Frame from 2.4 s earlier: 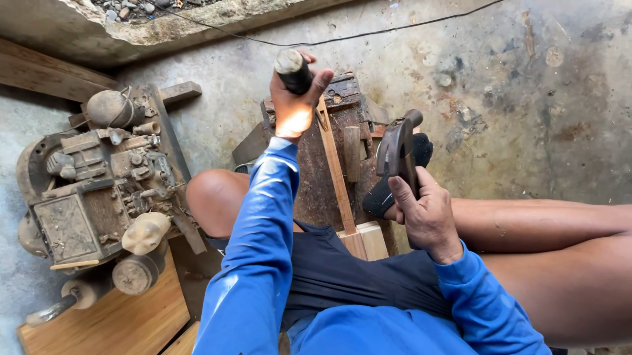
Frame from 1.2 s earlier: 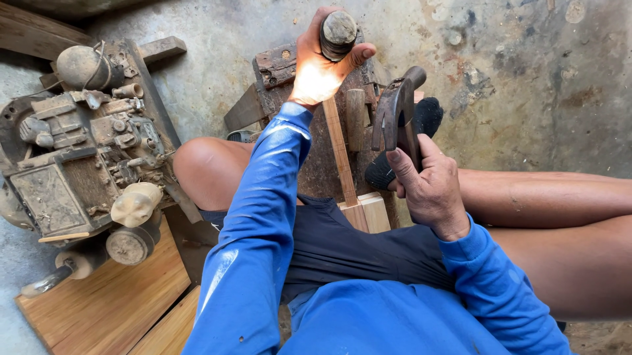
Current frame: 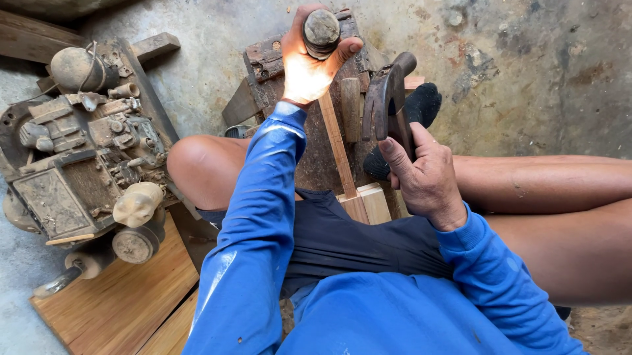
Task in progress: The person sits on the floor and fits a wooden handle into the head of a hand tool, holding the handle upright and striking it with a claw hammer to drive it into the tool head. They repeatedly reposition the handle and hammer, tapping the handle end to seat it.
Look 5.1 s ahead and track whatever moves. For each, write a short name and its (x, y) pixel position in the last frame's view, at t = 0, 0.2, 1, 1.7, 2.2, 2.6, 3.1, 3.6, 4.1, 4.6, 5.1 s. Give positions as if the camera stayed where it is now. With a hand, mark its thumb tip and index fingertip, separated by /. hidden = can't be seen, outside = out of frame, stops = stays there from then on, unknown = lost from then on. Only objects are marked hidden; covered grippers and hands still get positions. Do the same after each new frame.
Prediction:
claw hammer: (391, 110) (388, 112) (392, 85) (331, 55) (329, 61) (348, 58) (363, 69) (364, 65) (336, 70) (361, 64) (334, 75)
black-handled chisel: (321, 37) (324, 41) (323, 43) (307, 61) (306, 67) (295, 48) (312, 56) (310, 58) (311, 77) (309, 65) (307, 67)
left hand: (358, 47)/(331, 20) (359, 52)/(335, 22) (356, 47)/(336, 13) (338, 52)/(327, 30) (337, 55)/(320, 24) (330, 42)/(314, 20) (344, 53)/(326, 34) (348, 58)/(329, 34) (333, 61)/(318, 37) (340, 67)/(328, 37) (336, 74)/(319, 48)
right hand: (383, 141)/(389, 149) (380, 144)/(387, 151) (377, 127)/(384, 124) (329, 90)/(363, 76) (327, 92)/(365, 82) (341, 93)/(372, 91) (353, 109)/(380, 109) (352, 104)/(378, 105) (334, 104)/(366, 96) (333, 106)/(363, 93) (335, 112)/(365, 101)

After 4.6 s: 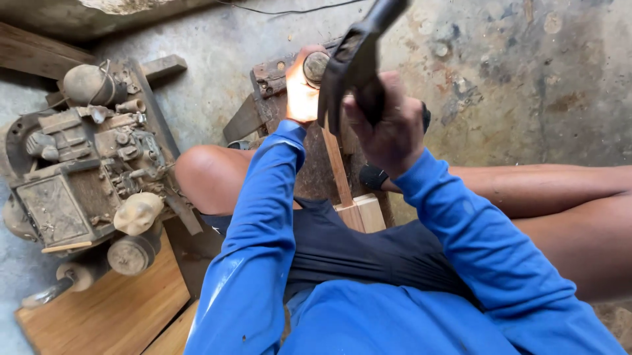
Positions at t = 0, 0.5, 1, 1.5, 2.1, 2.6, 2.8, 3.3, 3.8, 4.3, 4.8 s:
claw hammer: (360, 69) (336, 79) (335, 79) (350, 74) (431, 102) (430, 94) (443, 98) (403, 97) (388, 86) outside outside
black-handled chisel: (315, 70) (313, 72) (310, 74) (308, 75) (261, 79) (292, 118) stops
wooden-handled chisel: (350, 128) (350, 128) (350, 128) (350, 128) (350, 128) (352, 102) (367, 80) outside outside outside outside
left hand: (340, 78)/(329, 53) (336, 85)/(321, 61) (338, 79)/(324, 59) (341, 85)/(326, 63) (278, 70)/(253, 69) (372, 132)/(356, 100) (374, 110)/(353, 79) (288, 21)/(257, 8) (318, 18)/outside (328, 38)/(300, 9) (313, 29)/(291, 18)
right hand: (336, 104)/(361, 95) (337, 111)/(363, 102) (339, 108)/(365, 103) (343, 109)/(368, 101) (416, 121)/(422, 128) (418, 115)/(420, 125) (428, 114)/(426, 124) (395, 111)/(392, 121) (378, 98)/(379, 110) (331, 16)/(355, 13) outside

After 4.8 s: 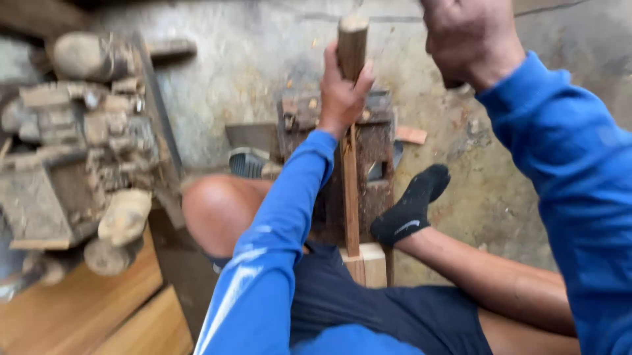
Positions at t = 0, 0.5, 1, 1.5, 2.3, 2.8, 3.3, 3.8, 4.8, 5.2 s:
claw hammer: (454, 81) (380, 17) (493, 33) (509, 30) (409, 19) (397, 22) (401, 2) (420, 23) (457, 256) (451, 258)
wooden-handled chisel: (352, 54) (342, 52) (352, 65) (387, 81) (375, 52) (366, 50) (360, 54) (385, 115) (335, 158) (380, 175)
left hand: (370, 68)/(346, 45) (363, 64)/(341, 46) (376, 66)/(370, 64) (396, 81)/(388, 65) (383, 63)/(371, 63) (377, 58)/(368, 61) (376, 65)/(366, 70) (393, 126)/(383, 120) (328, 100)/(323, 87) (352, 131)/(350, 122)
right hand: (401, 10)/(412, 22) (379, 25)/(408, 38) (472, 47)/(479, 68) (465, 58)/(471, 62) (409, 18)/(436, 34) (401, 24)/(435, 28) (391, 25)/(416, 17) (415, 73)/(436, 62) (438, 269)/(438, 264) (432, 270)/(430, 265)

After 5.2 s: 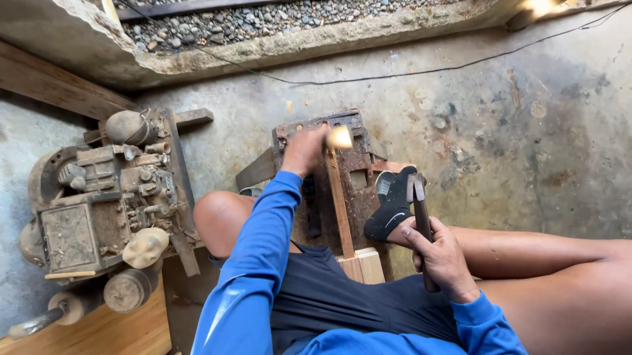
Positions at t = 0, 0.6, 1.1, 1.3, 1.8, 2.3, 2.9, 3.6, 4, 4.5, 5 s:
claw hammer: (422, 217) (413, 213) (406, 213) (402, 207) (409, 127) (366, 156) (420, 216) (414, 217) (415, 220) (410, 211) (381, 232)
wooden-handled chisel: (334, 138) (307, 111) (315, 106) (324, 108) (333, 124) (334, 137) (351, 208) (293, 161) (343, 206) (359, 202) (353, 203)
left hand: (326, 140)/(324, 133) (333, 110)/(324, 112) (340, 108)/(329, 108) (348, 113)/(336, 111) (356, 130)/(344, 126) (351, 141)/(344, 123) (364, 216)/(360, 212) (312, 142)/(299, 144) (363, 201)/(351, 187) (372, 202)/(370, 193) (364, 206)/(368, 198)
right hand: (407, 230)/(408, 231) (401, 227)/(401, 229) (392, 227)/(396, 228) (388, 224)/(393, 226) (375, 162)/(391, 149) (365, 179)/(385, 172) (409, 239)/(405, 236) (403, 237)/(399, 236) (404, 238)/(403, 237) (404, 231)/(412, 210) (397, 236)/(394, 224)

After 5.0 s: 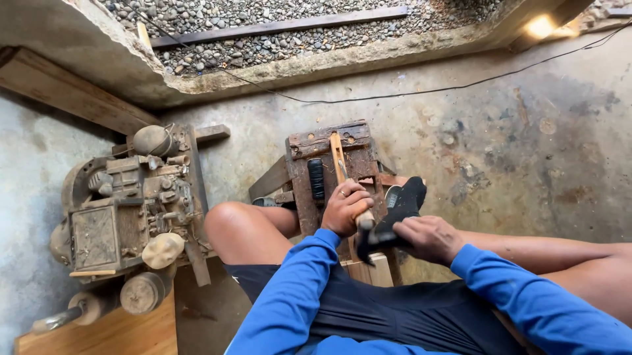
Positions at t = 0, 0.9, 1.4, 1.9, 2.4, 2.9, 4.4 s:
claw hammer: (385, 238) (376, 262) (376, 237) (371, 230) (408, 225) (408, 223) (413, 145)
wooden-handled chisel: (357, 207) (354, 209) (353, 212) (315, 128) (322, 144) (325, 137) (339, 131)
left hand: (368, 211)/(371, 203) (362, 214)/(368, 205) (359, 209)/(365, 205) (331, 130)/(329, 125) (342, 141)/(335, 137) (344, 138)/(341, 133) (350, 133)/(347, 128)
right hand: (401, 243)/(398, 230) (392, 247)/(388, 243) (394, 234)/(394, 226) (388, 235)/(392, 222) (398, 244)/(406, 229) (395, 240)/(406, 230) (379, 154)/(385, 143)

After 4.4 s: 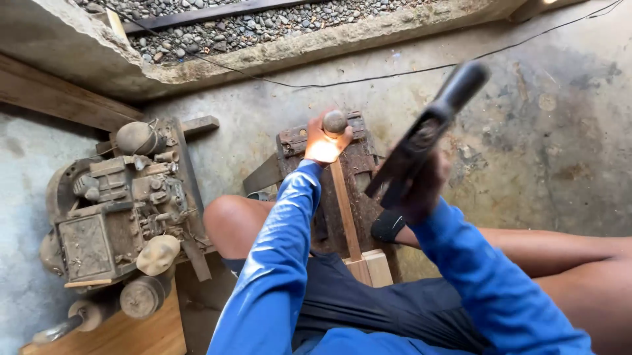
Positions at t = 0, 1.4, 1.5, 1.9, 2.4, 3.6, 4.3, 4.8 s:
claw hammer: (420, 148) (424, 202) (427, 200) (426, 200) (418, 200) (361, 136) (374, 173) (447, 216)
wooden-handled chisel: (335, 124) (330, 127) (333, 132) (302, 105) (312, 111) hidden (323, 125) (319, 90)
left hand: (347, 126)/(343, 120) (334, 140)/(332, 126) (330, 144)/(332, 129) (308, 103)/(296, 87) (338, 107)/(320, 100) (353, 140)/(346, 130) (341, 120)/(333, 115) (332, 89)/(331, 89)
right hand: (383, 160)/(388, 145) (422, 221)/(408, 229) (425, 220)/(410, 227) (424, 218)/(410, 227) (417, 217)/(403, 228) (364, 172)/(383, 163) (377, 194)/(391, 196) (444, 237)/(434, 247)

